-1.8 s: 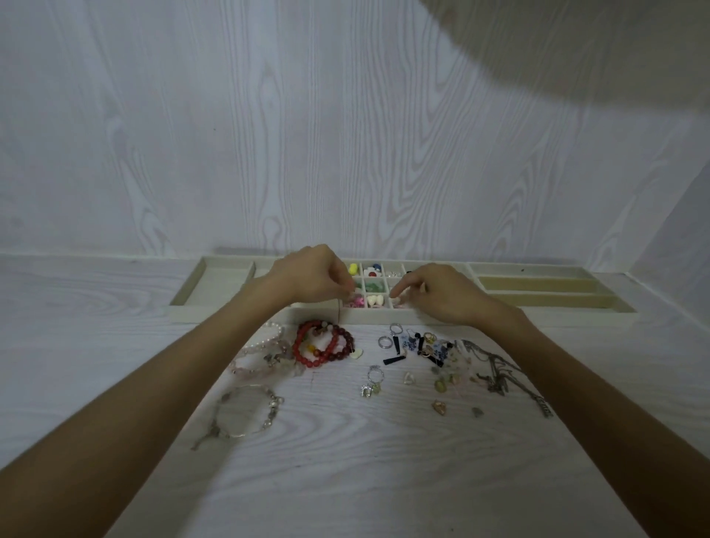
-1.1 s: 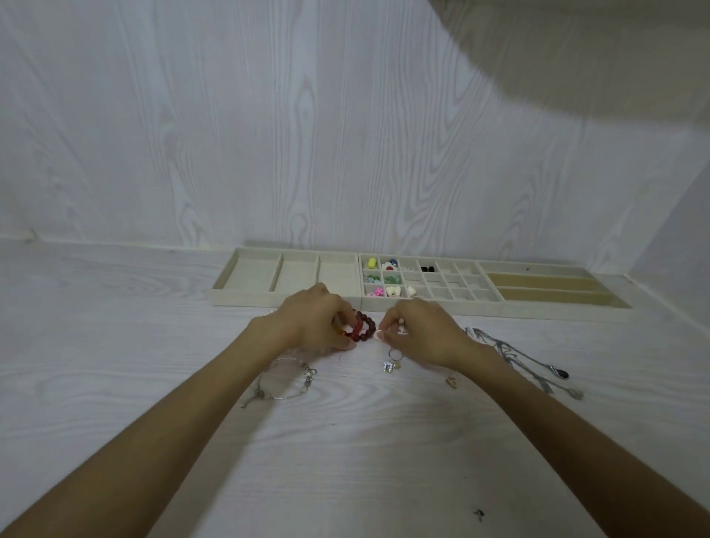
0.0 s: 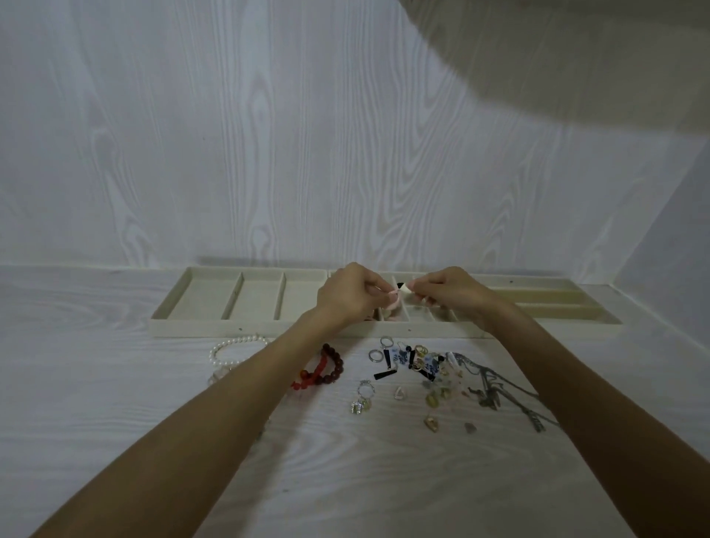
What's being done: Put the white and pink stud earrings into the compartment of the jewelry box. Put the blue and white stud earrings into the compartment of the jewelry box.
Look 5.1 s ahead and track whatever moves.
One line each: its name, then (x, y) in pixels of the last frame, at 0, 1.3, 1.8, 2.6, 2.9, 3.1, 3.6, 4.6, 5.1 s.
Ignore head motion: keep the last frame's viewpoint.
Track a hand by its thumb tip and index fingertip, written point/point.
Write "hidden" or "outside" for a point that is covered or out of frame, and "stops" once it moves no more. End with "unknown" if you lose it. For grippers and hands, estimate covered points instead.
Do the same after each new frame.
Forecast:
white and pink heart stud earring: (403, 289) (386, 311) stops
small square silver earring: (356, 408) (356, 408) (356, 408) (356, 408) (356, 408) (356, 408) (356, 408) (370, 396) (384, 384)
left hand: (399, 296)/(396, 294) (368, 298)/(387, 299) (365, 299)/(391, 298) (361, 294)/(389, 301) (357, 294)/(382, 295) (337, 298)/(360, 290) (331, 357)/(346, 348) (373, 383)/(371, 385) (381, 398)/(383, 378)
right hand: (407, 284)/(408, 297) (395, 307)/(395, 307) (419, 288)/(397, 286) (409, 298)/(392, 301) (411, 289)/(395, 291) (410, 305)/(394, 304) (401, 365)/(387, 362) (368, 405)/(368, 392) (390, 394)/(386, 374)

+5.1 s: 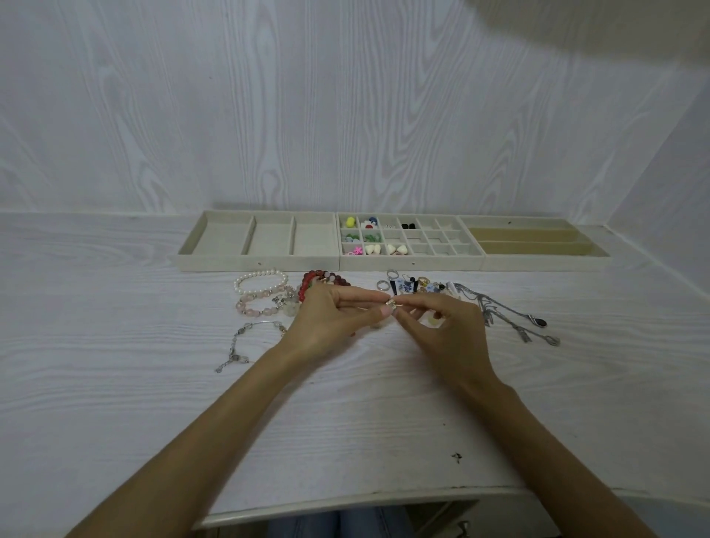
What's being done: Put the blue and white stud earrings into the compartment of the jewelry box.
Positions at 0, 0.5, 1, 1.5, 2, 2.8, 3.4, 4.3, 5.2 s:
small square silver earring: (392, 303) (405, 267) (409, 262) (411, 247) (425, 228) (432, 226) (425, 220) (430, 204) (387, 238)
left hand: (390, 310)/(391, 295) (401, 273)/(408, 257) (408, 262)/(409, 258) (407, 250)/(396, 239) (426, 240)/(420, 224) (432, 225)/(427, 225) (420, 213)/(420, 210) (423, 195)/(424, 187) (359, 255)/(343, 229)
right hand: (397, 309)/(393, 293) (400, 272)/(404, 261) (405, 268)/(407, 253) (410, 255)/(411, 242) (426, 222)/(413, 233) (428, 224)/(428, 233) (427, 221)/(424, 223) (428, 202)/(433, 200) (388, 239)/(393, 239)

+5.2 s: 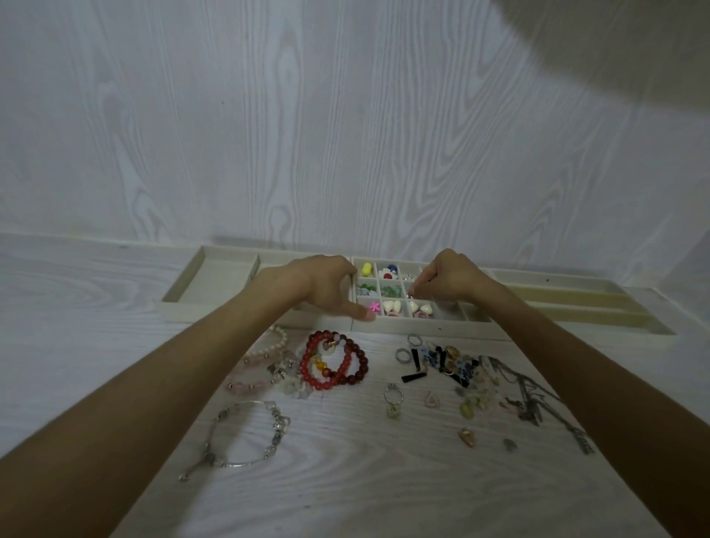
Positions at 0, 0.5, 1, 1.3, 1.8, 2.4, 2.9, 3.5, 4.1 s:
left hand: (377, 315)/(359, 278) (376, 315)/(359, 279) (377, 319)/(356, 280) (386, 305)/(381, 279) (403, 351)/(412, 341) (423, 403)/(431, 389) (337, 329)/(353, 329) (269, 300)/(286, 298) (387, 381)/(377, 352)
right hand: (410, 293)/(415, 293) (407, 289)/(410, 289) (422, 286)/(423, 286) (446, 309)/(444, 307) (492, 355)/(486, 348) (499, 376)/(488, 369) (495, 361)/(468, 346) (468, 374)/(448, 364) (522, 314)/(494, 305)

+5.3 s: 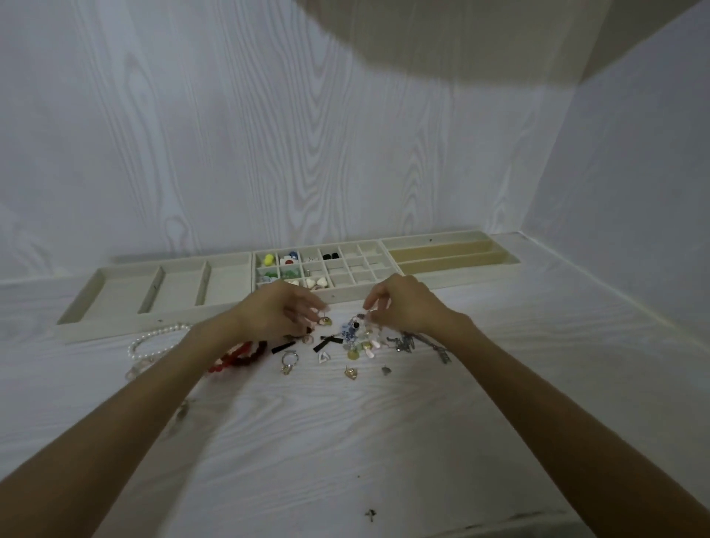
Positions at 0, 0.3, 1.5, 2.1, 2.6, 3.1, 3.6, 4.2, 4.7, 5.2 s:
blue and white earring with black tassels: (293, 338) (280, 336) (275, 340) (289, 309) (307, 259) (343, 216) (335, 221) (360, 239) (354, 258) (356, 265)
left hand: (300, 329)/(323, 314) (278, 324)/(303, 305) (284, 337)/(289, 329) (291, 291)/(297, 294) (316, 238)/(317, 238) (307, 212)/(316, 209) (344, 229)/(340, 225) (357, 240)/(360, 244) (346, 257)/(349, 258) (356, 259)/(345, 263)
right hand: (366, 316)/(363, 308) (393, 311)/(387, 310) (330, 327)/(333, 327) (322, 287)/(311, 274) (304, 259)/(304, 254) (342, 213)/(344, 210) (336, 219)/(338, 217) (360, 234)/(361, 232) (356, 247)/(358, 249) (359, 258)/(370, 266)

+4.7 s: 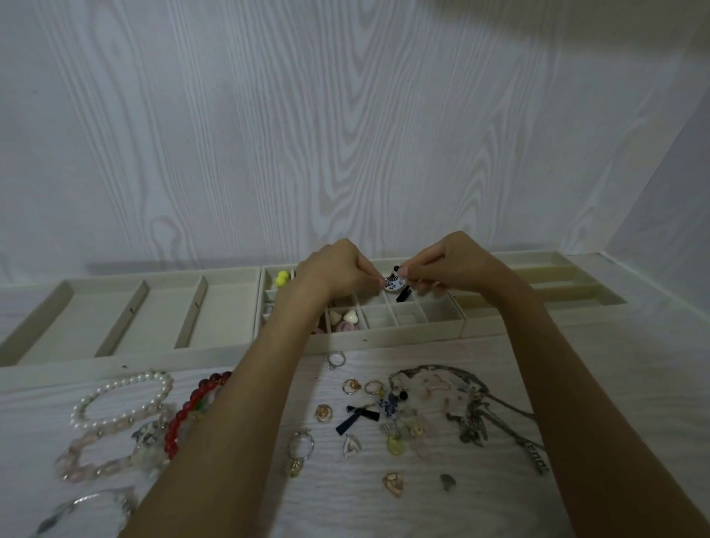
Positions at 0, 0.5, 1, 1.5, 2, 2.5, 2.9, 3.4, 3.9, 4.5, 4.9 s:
blue and white earring with black tassels: (389, 404) (389, 404) (389, 404) (389, 404) (389, 404) (389, 404) (389, 404) (389, 404) (387, 402) (375, 381) (359, 316)
left hand: (384, 282)/(388, 283) (397, 286)/(381, 290) (379, 273)/(392, 266) (388, 289)/(400, 279) (390, 285)/(404, 283) (365, 294)/(379, 297) (263, 397)/(299, 390) (372, 407)/(368, 356) (364, 403)/(376, 399) (380, 352)/(373, 354) (362, 276)/(359, 285)
right hand: (400, 270)/(400, 273) (400, 283)/(417, 297) (426, 268)/(396, 269) (433, 287)/(392, 287) (429, 284)/(392, 291) (433, 298)/(406, 301) (395, 370)/(381, 363) (382, 386)/(378, 387) (368, 378)/(365, 374) (407, 400)/(372, 357) (352, 369)/(344, 329)

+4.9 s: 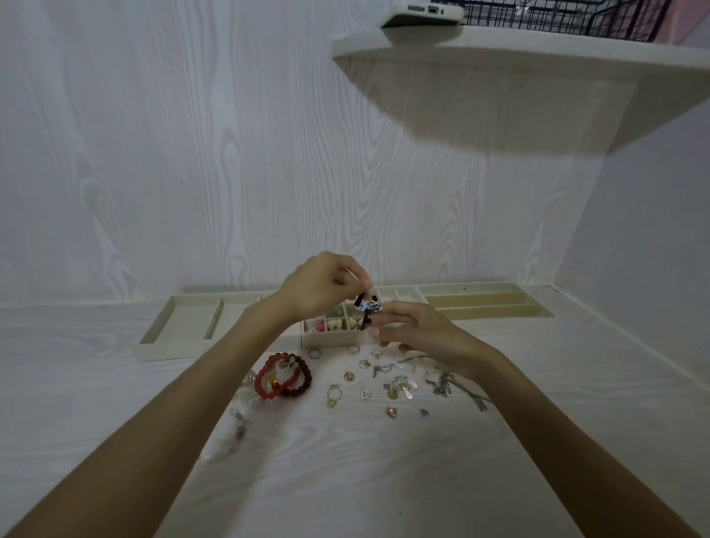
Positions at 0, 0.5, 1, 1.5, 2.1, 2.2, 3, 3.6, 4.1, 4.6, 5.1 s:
blue and white earring with black tassels: (371, 306) (385, 264) (400, 275) (396, 304) (397, 305) (394, 307) (394, 309) (395, 307) (395, 307) (395, 307) hidden
left hand: (372, 283)/(371, 287) (380, 243)/(381, 245) (392, 261)/(392, 261) (395, 292)/(396, 291) (387, 289)/(393, 290) (379, 288)/(392, 291) (377, 298)/(399, 306) (381, 295)/(392, 293) (371, 351)/(380, 341) (386, 341)/(393, 332) (404, 298)/(406, 298)
right hand: (367, 330)/(362, 314) (388, 262)/(383, 264) (404, 272)/(402, 274) (402, 297)/(403, 296) (402, 297)/(403, 295) (398, 298)/(396, 297) (423, 293)/(397, 301) (420, 293)/(405, 301) (413, 352)/(402, 353) (399, 344)/(397, 341) (409, 321)/(395, 324)

